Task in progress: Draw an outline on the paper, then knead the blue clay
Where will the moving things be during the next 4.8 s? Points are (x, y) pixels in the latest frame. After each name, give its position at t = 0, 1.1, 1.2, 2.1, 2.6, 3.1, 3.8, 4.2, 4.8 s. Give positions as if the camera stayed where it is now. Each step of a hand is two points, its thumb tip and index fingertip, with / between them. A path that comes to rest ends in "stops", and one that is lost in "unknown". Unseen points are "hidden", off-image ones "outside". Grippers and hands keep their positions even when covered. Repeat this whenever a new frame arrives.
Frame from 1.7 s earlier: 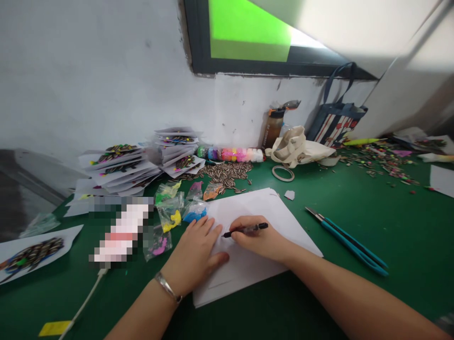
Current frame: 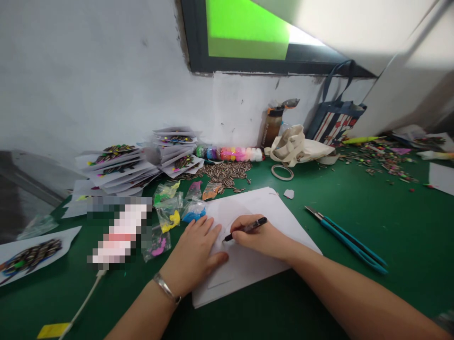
black pen: (245, 229) (279, 202) (287, 209) (280, 267) (274, 230) (281, 222) (272, 230) stops
small white drawing sheet: (241, 246) (247, 239) stops
right hand: (237, 234)/(230, 237) (267, 201)/(261, 204) (275, 202)/(268, 208) (254, 259)/(250, 263) (259, 230)/(259, 237) (265, 221)/(264, 228) (255, 232)/(255, 237) stops

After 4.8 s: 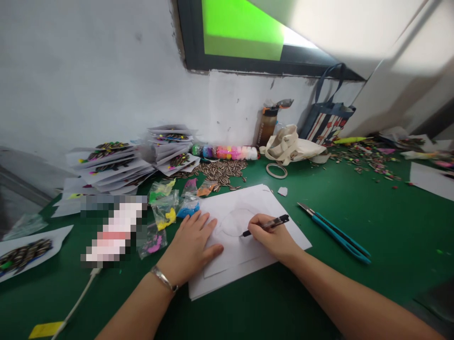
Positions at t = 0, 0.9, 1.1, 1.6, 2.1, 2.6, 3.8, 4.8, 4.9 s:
black pen: (265, 226) (267, 225) (266, 227) (265, 227) (267, 226) (279, 220) stops
right hand: (252, 227)/(253, 235) (253, 228)/(253, 234) (253, 228)/(253, 235) (252, 230)/(253, 237) (253, 228)/(254, 235) (264, 221)/(265, 228) (263, 221)/(263, 228) (264, 226)/(264, 231) (265, 225)/(265, 232)

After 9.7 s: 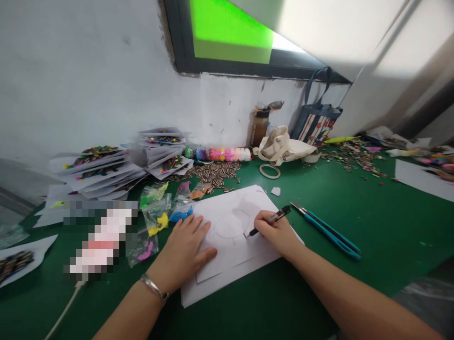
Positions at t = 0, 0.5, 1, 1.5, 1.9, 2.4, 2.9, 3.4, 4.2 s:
black pen: (270, 221) (269, 222) (269, 222) (270, 229) (260, 231) (259, 231) (259, 231) (273, 213) (261, 227)
right hand: (258, 224)/(260, 231) (258, 224)/(260, 232) (258, 224)/(260, 232) (254, 227)/(251, 233) (246, 231)/(243, 237) (246, 232)/(245, 239) (245, 231)/(244, 238) (264, 204)/(253, 205) (255, 223)/(248, 212)

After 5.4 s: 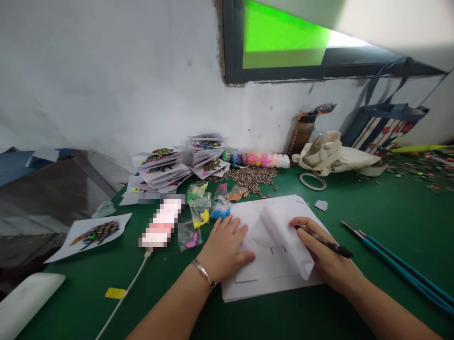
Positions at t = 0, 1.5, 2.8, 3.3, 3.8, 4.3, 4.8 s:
black pen: (323, 241) hidden (295, 217) (296, 220) (289, 224) (291, 226) (298, 225)
small white drawing sheet: (270, 246) (271, 252) (270, 243) (271, 235) (271, 238) (270, 242) (277, 245)
left hand: (254, 256)/(249, 229) (254, 257)/(248, 228) (252, 247)/(248, 229) (243, 236)/(248, 221) (236, 237)/(247, 226) (225, 219)/(232, 210) (215, 220)/(217, 209)

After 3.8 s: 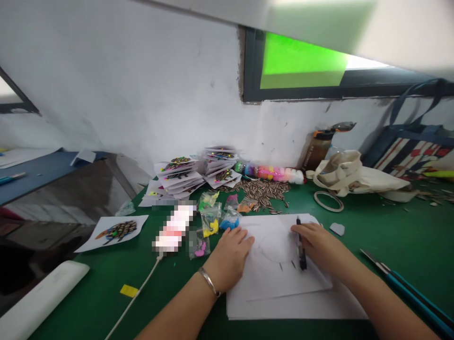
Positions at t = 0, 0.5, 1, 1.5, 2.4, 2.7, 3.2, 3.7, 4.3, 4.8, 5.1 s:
black pen: (301, 245) (302, 246) (310, 246) (332, 253) stops
small white drawing sheet: (282, 260) (282, 262) (284, 264) (275, 275) stops
blue clay in clear bag: (230, 222) (230, 222) (230, 226) (232, 220) (258, 241) (264, 248) (258, 249) (255, 242) (257, 244) (261, 236) (261, 236)
left hand: (245, 250)/(256, 240) (235, 231)/(242, 222) (225, 230)/(227, 219) (227, 225)/(229, 216) (246, 228)/(255, 231) (264, 248)/(267, 248) (261, 244)/(262, 246) (262, 243)/(261, 243) (261, 243)/(260, 250) (261, 244)/(261, 237) (262, 246)/(261, 248)
right hand: (306, 236)/(291, 229) (307, 240)/(292, 232) (316, 239)/(299, 232) (330, 241)/(315, 242) (268, 236)/(269, 225) (269, 236)/(270, 226) (260, 247)/(257, 248) (260, 249)/(258, 251) (262, 248)/(264, 255) (263, 250)/(259, 244) (263, 250)/(257, 242)

